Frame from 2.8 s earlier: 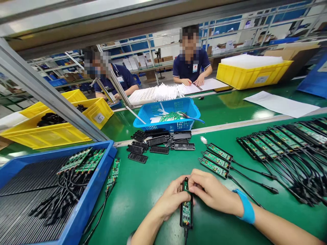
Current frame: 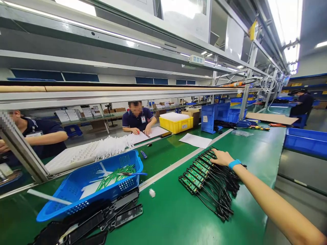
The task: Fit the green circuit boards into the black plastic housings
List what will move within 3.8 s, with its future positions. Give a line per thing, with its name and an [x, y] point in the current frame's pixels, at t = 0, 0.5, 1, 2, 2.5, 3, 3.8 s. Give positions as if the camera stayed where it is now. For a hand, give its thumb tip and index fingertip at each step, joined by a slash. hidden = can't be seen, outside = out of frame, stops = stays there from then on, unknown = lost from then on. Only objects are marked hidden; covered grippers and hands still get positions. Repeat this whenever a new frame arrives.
right hand: [212, 159]/[212, 154] [145, 244]/[135, 227] outside outside [130, 244]/outside [132, 242]/outside [137, 233]/outside

